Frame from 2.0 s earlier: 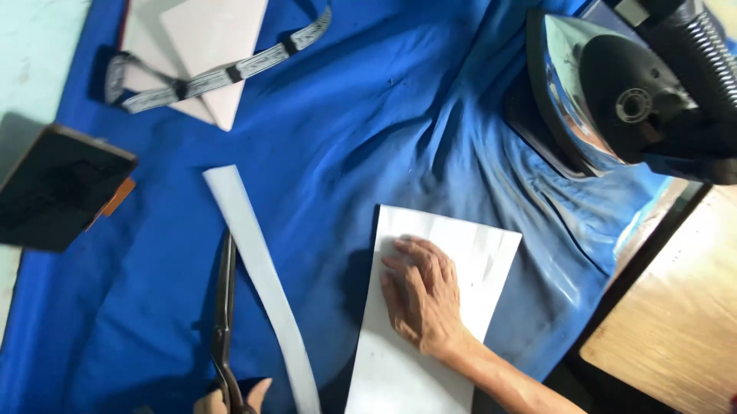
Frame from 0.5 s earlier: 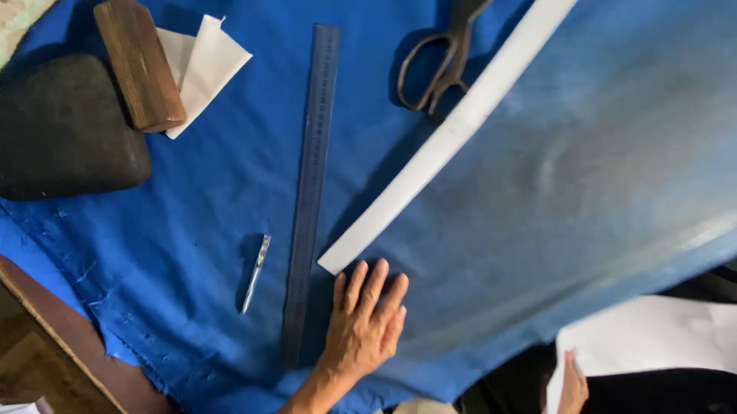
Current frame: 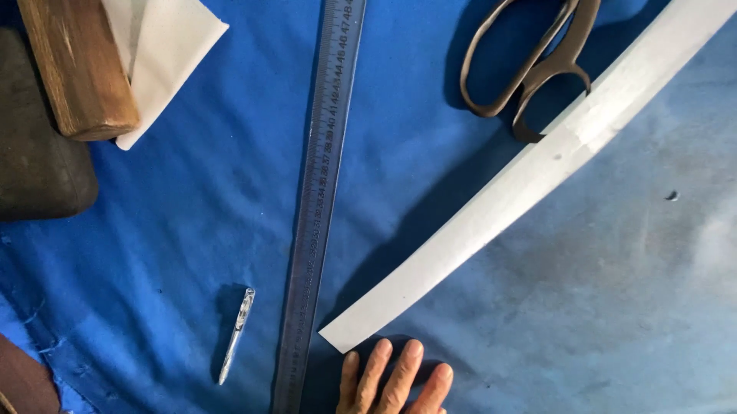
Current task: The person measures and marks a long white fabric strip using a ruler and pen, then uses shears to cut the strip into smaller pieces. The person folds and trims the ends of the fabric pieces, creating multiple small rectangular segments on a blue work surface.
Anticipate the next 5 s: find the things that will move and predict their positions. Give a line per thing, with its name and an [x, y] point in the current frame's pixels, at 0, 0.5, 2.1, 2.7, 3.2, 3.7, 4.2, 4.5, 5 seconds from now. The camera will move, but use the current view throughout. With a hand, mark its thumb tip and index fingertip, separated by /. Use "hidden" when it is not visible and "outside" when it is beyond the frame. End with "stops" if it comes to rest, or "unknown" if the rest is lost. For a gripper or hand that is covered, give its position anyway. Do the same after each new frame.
long white fabric strip: [564, 152] [564, 152] outside outside outside hidden hidden hidden hidden
left hand: [446, 406]/[444, 365] outside/[394, 396] outside outside unknown

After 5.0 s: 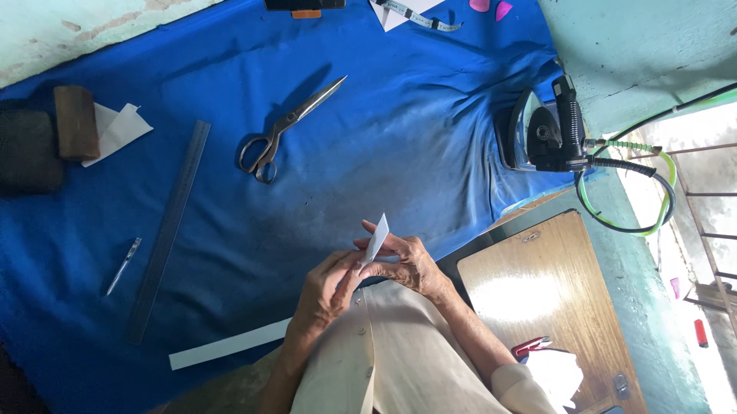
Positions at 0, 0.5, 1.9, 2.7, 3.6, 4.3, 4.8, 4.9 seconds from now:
long white fabric strip: [280, 330] [282, 320] [298, 304] stops
short white fabric strip: [372, 247] [351, 247] [356, 239] [353, 233] [353, 264] [363, 261] stops
left hand: [369, 269]/[368, 257] [350, 258]/[340, 237] [366, 254]/[353, 239] [352, 246]/[352, 243] [369, 259]/[367, 259] [363, 266]/[360, 265] [358, 270]/[355, 270] [355, 271]/[355, 268]
right hand: [361, 276]/[362, 224] [369, 243]/[368, 250] [408, 265]/[390, 248] [492, 360]/[402, 366] [375, 247]/[375, 228] [376, 247]/[366, 245] [365, 259]/[365, 261] [364, 258]/[364, 261]

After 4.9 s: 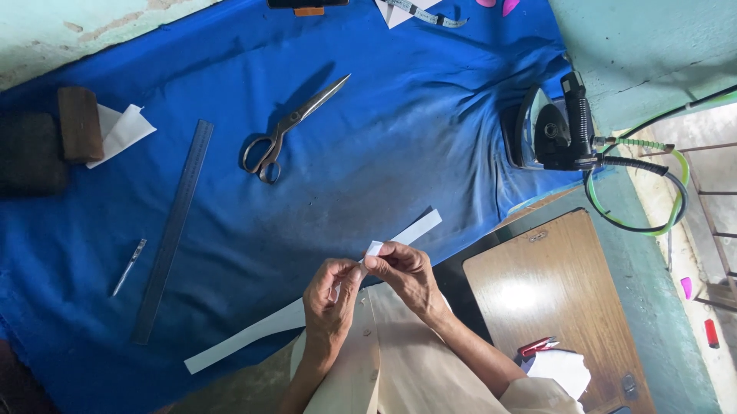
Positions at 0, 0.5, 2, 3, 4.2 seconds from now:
short white fabric strip: [363, 262] [365, 267] [365, 264] [360, 256] [352, 279]
left hand: [358, 274]/[358, 271] [360, 276]/[359, 269] [358, 273]/[358, 273] [358, 270]/[357, 267] [269, 169]/[268, 157]
right hand: [368, 261]/[368, 264] [375, 253]/[367, 264] [374, 253]/[368, 254] [362, 254]/[357, 256] [362, 236]/[358, 235]

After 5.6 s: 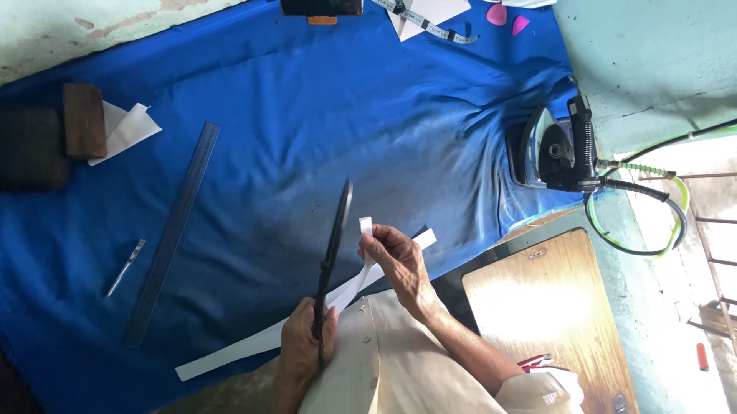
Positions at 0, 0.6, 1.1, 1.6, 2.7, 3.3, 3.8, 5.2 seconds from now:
large metal tailor's shears: [328, 265] [338, 278] [335, 271] [335, 270] [335, 263] stops
short white fabric strip: [362, 276] [365, 273] [350, 268] [352, 267] [352, 264] [356, 267] [362, 272] [368, 275]
left hand: [338, 312]/[331, 314] [346, 323]/[341, 324] [352, 315]/[346, 311] [350, 315]/[345, 310] [345, 309]/[343, 306] [344, 307]/[342, 303] [343, 309]/[338, 299] [343, 305]/[339, 296]
right hand: [367, 236]/[360, 240] [371, 235]/[363, 232] [355, 242]/[349, 234] [354, 240]/[347, 239] [353, 236]/[346, 232] [357, 240]/[349, 227] [362, 240]/[358, 231] [366, 237]/[360, 228]

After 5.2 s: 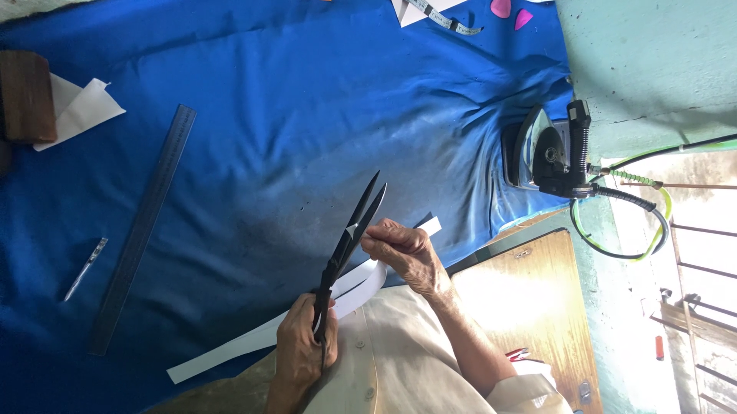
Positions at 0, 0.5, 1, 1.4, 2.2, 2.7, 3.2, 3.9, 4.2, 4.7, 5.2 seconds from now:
large metal tailor's shears: [333, 267] [333, 267] [334, 266] [273, 242] [249, 214] stops
long white fabric strip: [286, 322] [286, 322] [286, 322] [286, 322] [286, 322] [286, 322] [286, 322] [308, 300] [242, 302] [253, 289] [252, 286]
short white fabric strip: [368, 285] [375, 285] [377, 281] [370, 280] [433, 264] hidden hidden hidden hidden hidden hidden
clear plastic ruler: [144, 227] [144, 227] [144, 227] [144, 227] [144, 227] [144, 227] [144, 227] [144, 227] [144, 227] [147, 211] [103, 242]
tiny white fabric scrap: hidden hidden [346, 236] [273, 141] [261, 120] stops
left hand: [337, 311]/[331, 301] [335, 312]/[331, 301] [333, 308]/[329, 303] [287, 280]/[288, 297] [270, 264]/[244, 253] unknown
right hand: [366, 244]/[360, 235] [372, 243]/[363, 230] [372, 240]/[364, 228] [368, 231]/[354, 213] [467, 212]/[457, 197] [550, 179]/[565, 175] [536, 146]/[575, 146] [434, 205]/[445, 186] [323, 276]/[318, 243] [318, 277]/[318, 256] [322, 247]/[298, 237]

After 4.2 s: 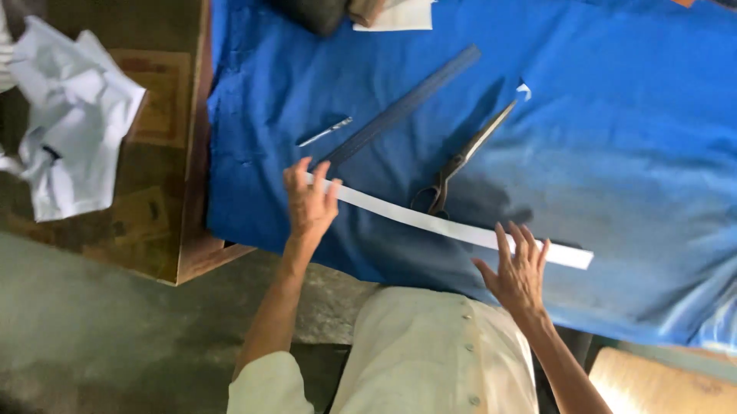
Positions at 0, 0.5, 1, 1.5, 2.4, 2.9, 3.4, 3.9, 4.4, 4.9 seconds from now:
large metal tailor's shears: [457, 162] [457, 162] [457, 162] [456, 154] [448, 111] stops
long white fabric strip: [443, 227] [422, 226] [414, 224] stops
clear plastic ruler: [391, 115] [386, 113] [358, 116] [321, 91] [473, 287] [609, 372] [666, 348] [676, 333] stops
silver pen: [325, 131] [325, 131] [325, 131] [325, 131] [337, 123] [454, 209] [499, 254] [514, 289] [536, 297] [539, 299]
left hand: [336, 181]/[326, 164] [310, 188]/[293, 180] [280, 181]/[277, 182] [202, 166]/[209, 171] [343, 161]/[348, 143] [437, 209]/[452, 198] [513, 250]/[512, 249] [523, 289]/[524, 282] [538, 301]/[548, 286] [541, 303]/[551, 288]
right hand: [476, 257]/[497, 225] [467, 254]/[483, 237] [495, 232]/[485, 208] [443, 165]/[450, 149] [459, 279]/[484, 287] [563, 342]/[565, 345] [607, 313]/[604, 319] [607, 300]/[606, 310] stops

